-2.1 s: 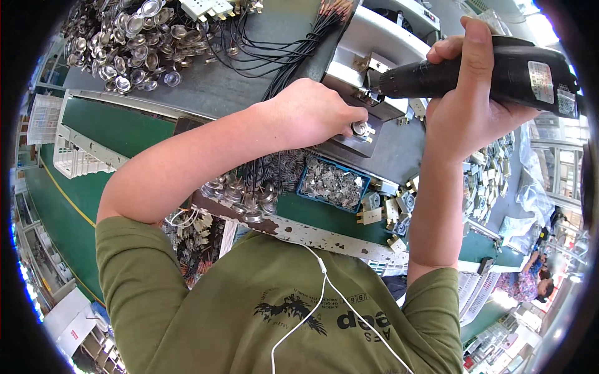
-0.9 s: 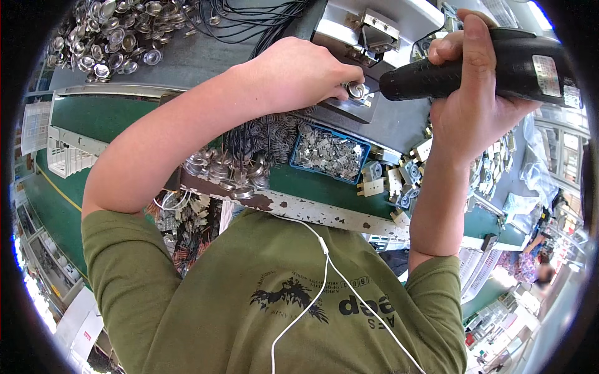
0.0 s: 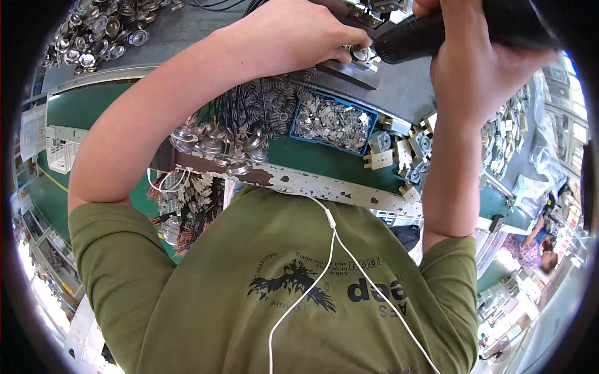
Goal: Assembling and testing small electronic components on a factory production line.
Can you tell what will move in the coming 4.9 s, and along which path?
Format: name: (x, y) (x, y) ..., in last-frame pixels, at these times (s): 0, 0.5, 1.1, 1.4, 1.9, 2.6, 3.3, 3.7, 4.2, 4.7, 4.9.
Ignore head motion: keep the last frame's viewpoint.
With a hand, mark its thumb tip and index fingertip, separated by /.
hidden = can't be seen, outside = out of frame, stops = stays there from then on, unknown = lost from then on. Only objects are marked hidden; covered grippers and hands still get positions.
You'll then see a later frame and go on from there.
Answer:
black electric screwdriver: (463, 26) (513, 74) hidden hidden outside (506, 18) outside outside outside (537, 38) outside
thermostat housing with brass terminals: (366, 58) (362, 56) (362, 56) (362, 56) (362, 56) (362, 56) (362, 56) (363, 57) (365, 57) (356, 74) (356, 68)
round metal capsule with black lead: (360, 53) (364, 50) (364, 50) (364, 50) (364, 50) (364, 50) (364, 50) (357, 53) (360, 52) (354, 67) (355, 61)
left hand: (341, 58)/(352, 46) (342, 125)/(338, 124) (339, 132)/(338, 126) (338, 130)/(338, 125) (337, 70)/(340, 67) (334, 62)/(333, 53) (332, 58)/(331, 47) (338, 58)/(335, 39) (340, 60)/(333, 41) (337, 75)/(355, 62) (335, 66)/(354, 50)

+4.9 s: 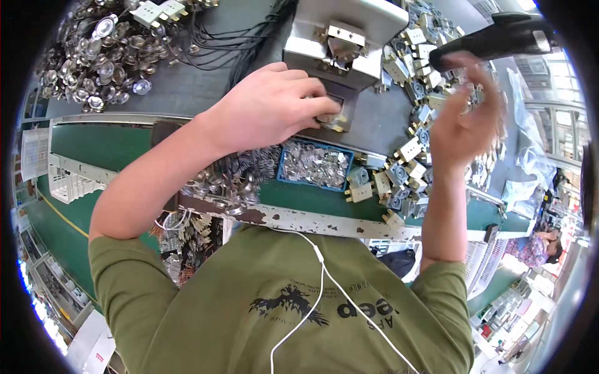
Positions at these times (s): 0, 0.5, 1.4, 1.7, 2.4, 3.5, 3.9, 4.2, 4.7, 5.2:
thermostat housing with brass terminals: hidden (416, 79) (362, 113) (342, 110) (335, 102) stops
round metal capsule with black lead: hidden hidden hidden hidden hidden hidden hidden hidden (271, 216) (316, 190)
small coil spring: hidden hidden hidden (264, 78) (304, 88) (298, 63) (250, 38) (234, 78) (212, 102) hidden
left hand: (315, 115)/(331, 100) (240, 40)/(244, 23) (258, 90)/(261, 83) (264, 81)/(265, 75) (290, 94)/(310, 65) (288, 60)/(304, 38) (242, 46)/(256, 27) (230, 85)/(239, 77) (206, 109)/(215, 102) (316, 93)/(320, 80)
right hand: (452, 74)/(469, 64) (411, 91)/(420, 70) (362, 122)/(357, 102) (354, 123)/(336, 97) (318, 109)/(321, 79) (310, 67)/(310, 60) (300, 104)/(299, 79) (243, 143)/(255, 134) (252, 145)/(256, 142) (362, 145)/(354, 120)

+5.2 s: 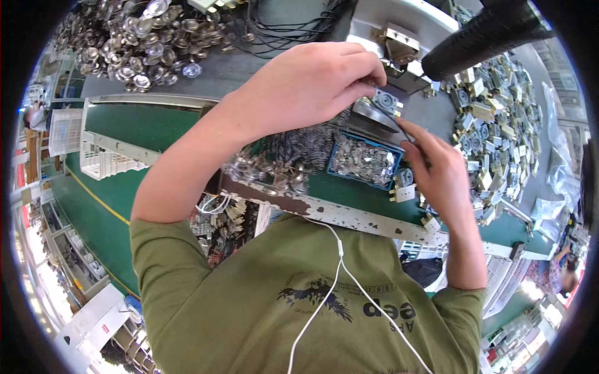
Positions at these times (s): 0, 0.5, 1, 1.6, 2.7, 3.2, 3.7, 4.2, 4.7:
round metal capsule with black lead: (362, 186) (399, 167) (424, 138) (412, 120) (411, 109) (380, 138) (394, 113) (395, 126) (365, 151)
left hand: (370, 91)/(373, 80) (381, 106)/(380, 96) (367, 116)/(370, 105) (374, 102)/(368, 94) (376, 100)/(365, 89) (344, 120)/(356, 111) (347, 104)/(352, 98) (366, 128)/(350, 113) (341, 153)/(367, 139)
right hand: (407, 146)/(402, 120) (383, 159)/(384, 132) (407, 142)/(403, 123) (417, 117)/(396, 98) (416, 112)/(409, 94) (381, 122)/(374, 114) (401, 106)/(387, 100) (387, 141)/(392, 107) (392, 132)/(398, 93)

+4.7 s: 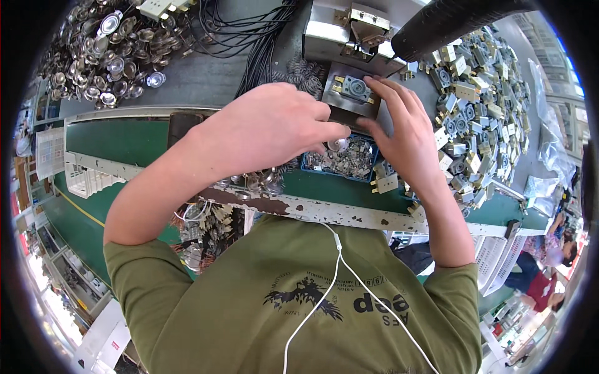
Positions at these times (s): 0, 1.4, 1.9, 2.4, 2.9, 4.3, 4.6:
black electric screwdriver: (454, 21) (487, 26) (477, 9) (468, 16) (477, 44) (478, 74) (496, 48)
round metal capsule with black lead: (339, 143) (355, 88) (356, 87) (357, 88) hidden (358, 86) (358, 86)
left hand: (313, 147)/(339, 131) (344, 97)/(349, 79) (344, 97)/(348, 81) (342, 94)/(354, 82) unknown

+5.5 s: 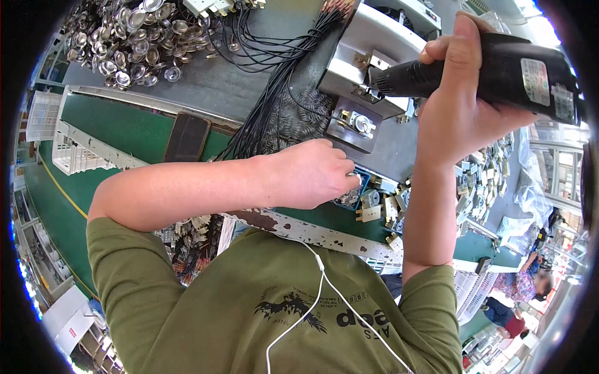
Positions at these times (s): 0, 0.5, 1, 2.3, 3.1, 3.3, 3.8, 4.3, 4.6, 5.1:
black electric screwdriver: (477, 77) (476, 96) (466, 100) (432, 75) (515, 126) (463, 69) stops
thermostat housing with brass terminals: (358, 122) (358, 122) (358, 122) (363, 126) (355, 137) (233, 11) hidden hidden hidden hidden
round metal capsule with black lead: (362, 122) (362, 122) (362, 122) (359, 123) (356, 134) (232, 20) hidden hidden hidden hidden
thermostat housing with brass terminals: hidden hidden hidden hidden hidden hidden (452, 136) (448, 156) (399, 163) (355, 118)
small coil spring: hidden hidden hidden hidden hidden hidden hidden hidden (329, 112) (300, 56)
left hand: (330, 188)/(336, 182) (343, 117)/(342, 111) (336, 128)/(341, 124) (340, 126)/(336, 110) (333, 139)/(350, 128) (272, 20)/outside (338, 131)/(338, 123) (343, 127)/(349, 124) (323, 107)/(341, 96) (297, 68)/(311, 53)
right hand: (460, 19)/(512, 36) (468, 52)/(485, 40) (441, 50)/(465, 42) (380, 42)/(418, 26) (514, 134)/(558, 176) (477, 136)/(483, 121) (456, 145)/(461, 130) (444, 163)/(460, 160) (393, 175)/(410, 167) (365, 134)/(365, 127)

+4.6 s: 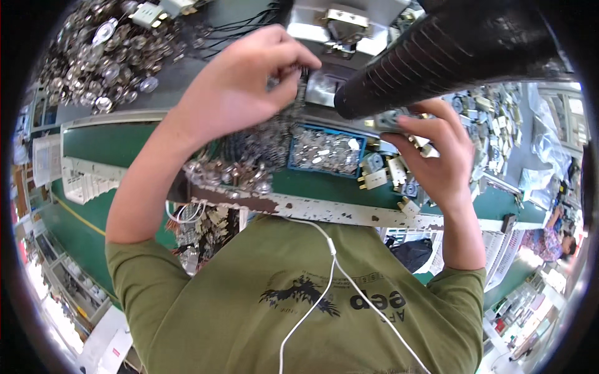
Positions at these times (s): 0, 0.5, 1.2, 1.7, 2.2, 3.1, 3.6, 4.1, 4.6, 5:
thermostat housing with brass terminals: (393, 121) (338, 82) (344, 85) stops
round metal capsule with black lead: hidden hidden (341, 171) hidden hidden (409, 124) (383, 136) (377, 146) (372, 109) (378, 96)
small coil spring: (301, 79) (254, 31) hidden hidden hidden (263, 84) hidden hidden hidden hidden
left hand: (294, 75)/(309, 60) (253, 44)/(265, 26) (230, 109)/(248, 105) (224, 113)/(221, 105) (221, 115)/(220, 112) (254, 95)/(253, 84) (337, 87)/(338, 74) (342, 92)/(341, 78) (322, 104)/(322, 92) (324, 98)/(318, 88)
right hand: (389, 134)/(404, 122) (353, 96)/(350, 88) (321, 135)/(307, 131) (316, 150)/(303, 120) (271, 161)/(254, 153) (382, 129)/(389, 114) (361, 137)/(362, 112) (361, 158)/(371, 120) (372, 111)/(356, 89) (377, 100)/(369, 79)

